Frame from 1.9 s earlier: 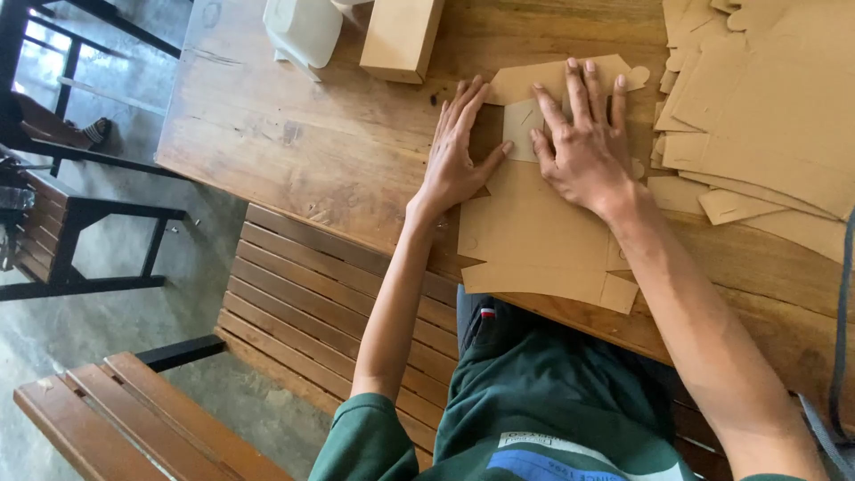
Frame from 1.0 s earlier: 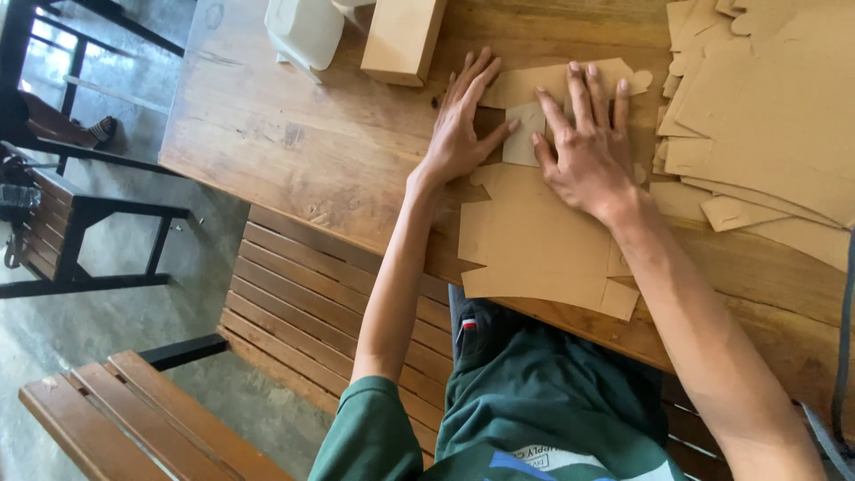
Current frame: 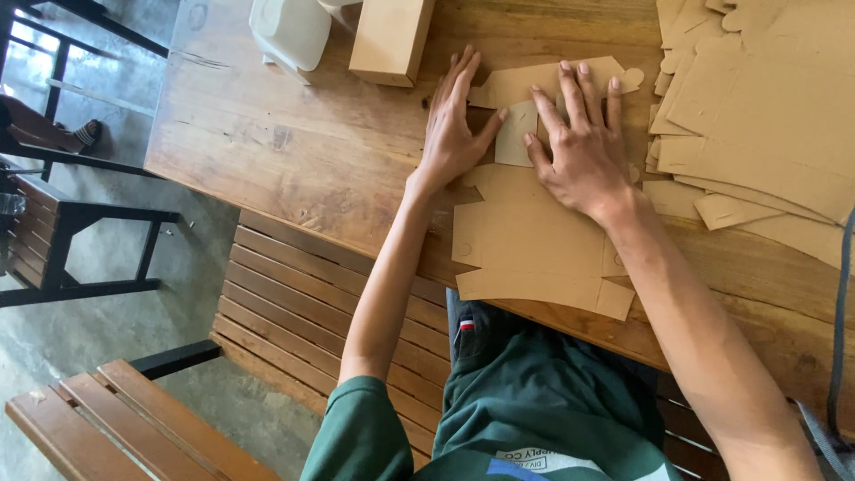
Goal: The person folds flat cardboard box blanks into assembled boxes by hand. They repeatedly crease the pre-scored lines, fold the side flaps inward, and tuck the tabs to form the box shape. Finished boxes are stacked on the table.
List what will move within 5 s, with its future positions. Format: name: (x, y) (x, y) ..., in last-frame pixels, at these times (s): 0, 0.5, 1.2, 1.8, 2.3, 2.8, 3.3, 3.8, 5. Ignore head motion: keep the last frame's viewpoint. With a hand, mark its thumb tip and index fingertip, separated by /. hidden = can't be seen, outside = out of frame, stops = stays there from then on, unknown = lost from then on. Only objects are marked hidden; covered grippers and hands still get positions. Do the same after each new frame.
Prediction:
left hand: (506, 109)/(476, 53) (512, 124)/(484, 67) (505, 141)/(471, 88) (512, 99)/(475, 45) (509, 134)/(477, 81) (502, 138)/(471, 88) (495, 118)/(485, 80) (440, 107)/(461, 72) (486, 119)/(450, 72)
right hand: (523, 136)/(533, 86) (524, 135)/(534, 85) (527, 137)/(535, 86) (524, 136)/(534, 87) (526, 137)/(535, 86) (529, 136)/(542, 89) (521, 152)/(533, 130) (508, 146)/(520, 145) (584, 117)/(601, 118)

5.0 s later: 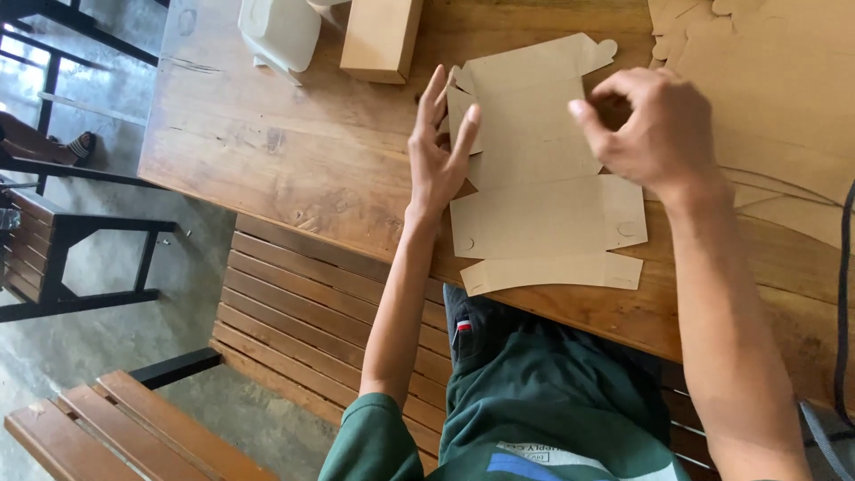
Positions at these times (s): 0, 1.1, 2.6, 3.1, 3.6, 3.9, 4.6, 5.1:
flat brown cardboard box blank: (541, 167) (552, 166) (505, 182) (510, 163) (507, 158) stops
left hand: (476, 113)/(439, 66) (555, 173)/(541, 111) (583, 210)/(544, 148) (580, 222)/(548, 97) (606, 149)/(599, 70) (590, 170)/(587, 72) (591, 195)/(571, 68) (588, 196)/(575, 72)
right hand: (574, 106)/(591, 107) (597, 64)/(588, 43) (617, 86)/(615, 97) (626, 94)/(621, 105) (604, 116)/(596, 98) (585, 136)/(600, 63) (574, 140)/(622, 48) (585, 116)/(643, 28)

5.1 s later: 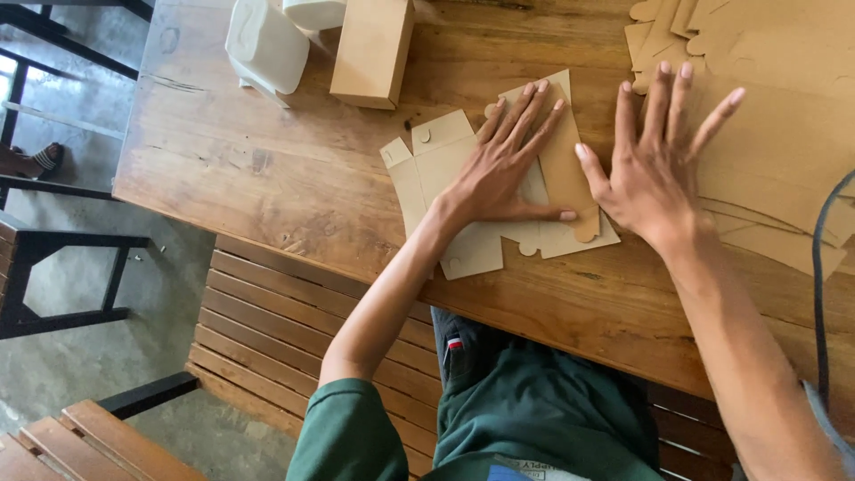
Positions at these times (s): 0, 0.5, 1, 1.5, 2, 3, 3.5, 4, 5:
left hand: (575, 221)/(562, 104) (577, 218)/(550, 83) (576, 204)/(567, 97) (575, 208)/(562, 95) (577, 207)/(563, 93) (578, 204)/(563, 94) (579, 197)/(563, 91) stops
right hand: (573, 147)/(626, 66) (567, 91)/(623, 34) (582, 169)/(629, 88) (577, 164)/(616, 86) (568, 105)/(615, 36) (583, 168)/(616, 91) (563, 96)/(605, 42) (576, 152)/(605, 82) (569, 125)/(610, 55)

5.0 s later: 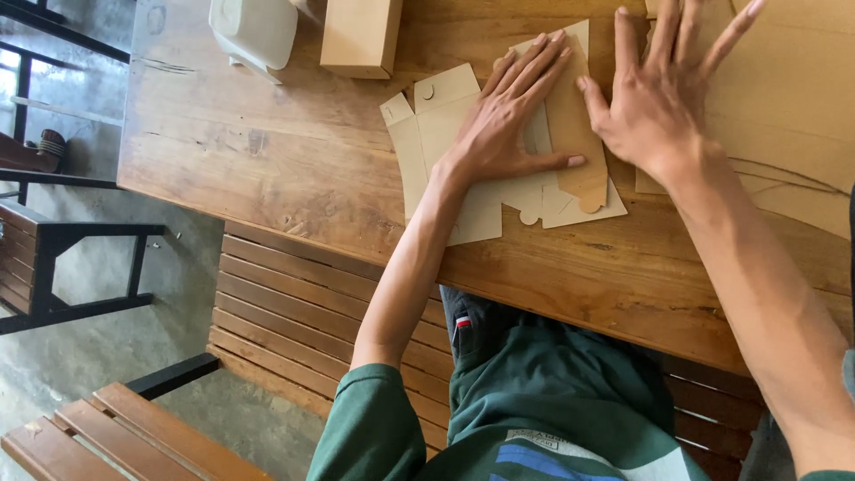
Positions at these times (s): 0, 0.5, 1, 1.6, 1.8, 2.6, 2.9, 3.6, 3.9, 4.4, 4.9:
right hand: (576, 85)/(620, 2) (585, 99)/(624, 23) (594, 162)/(633, 76) (573, 86)/outside (572, 68)/outside (599, 166)/(635, 90) (586, 144)/(629, 50) (575, 69)/outside (590, 115)/(622, 46) (590, 150)/(604, 68) (573, 104)/(586, 34)

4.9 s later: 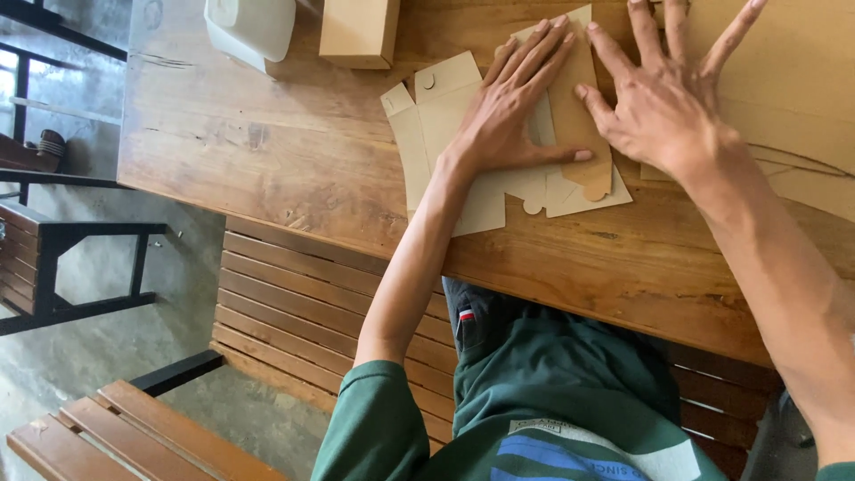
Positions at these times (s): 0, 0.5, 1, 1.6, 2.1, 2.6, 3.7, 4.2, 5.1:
left hand: (593, 157)/(572, 35) (591, 156)/(570, 36) (470, 58)/(518, 13) (377, 232)/(438, 165) (379, 112)/(345, 62) (574, 159)/(549, 74) (582, 178)/(561, 66) stops
right hand: (578, 90)/(590, 18) (580, 97)/(589, 30) (604, 157)/(573, 111) (622, 92)/(630, 65) (623, 97)/(618, 83) (577, 124)/(586, 85) (584, 104)/(648, 21) (580, 121)/(618, 35) (577, 72)/outside

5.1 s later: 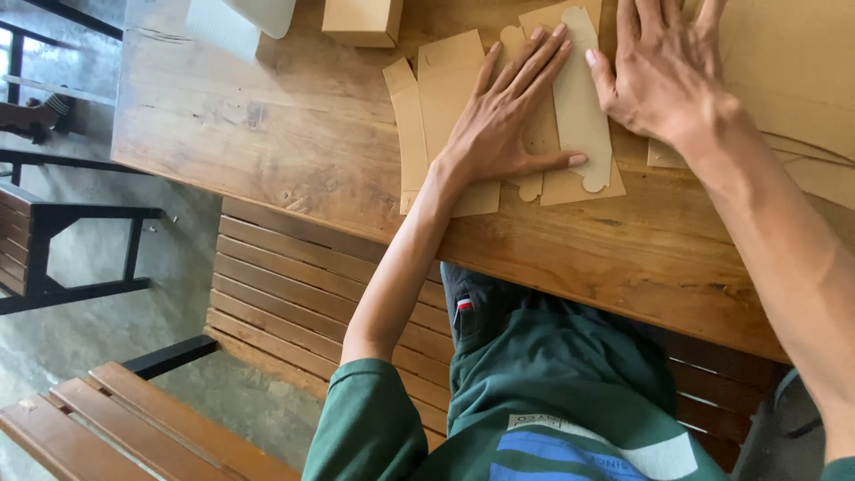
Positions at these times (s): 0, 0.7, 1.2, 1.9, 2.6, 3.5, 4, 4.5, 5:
left hand: (588, 162)/(569, 43) (587, 165)/(569, 44) (591, 159)/(573, 42) (608, 191)/(616, 148) (592, 145)/(579, 52) (593, 144)/(579, 49) stops
right hand: (586, 51)/outside (591, 130)/(623, 47) (577, 53)/outside (588, 57)/outside (585, 105)/(631, 19) (587, 64)/outside (585, 64)/outside (590, 131)/(637, 67) (612, 115)/(639, 138)

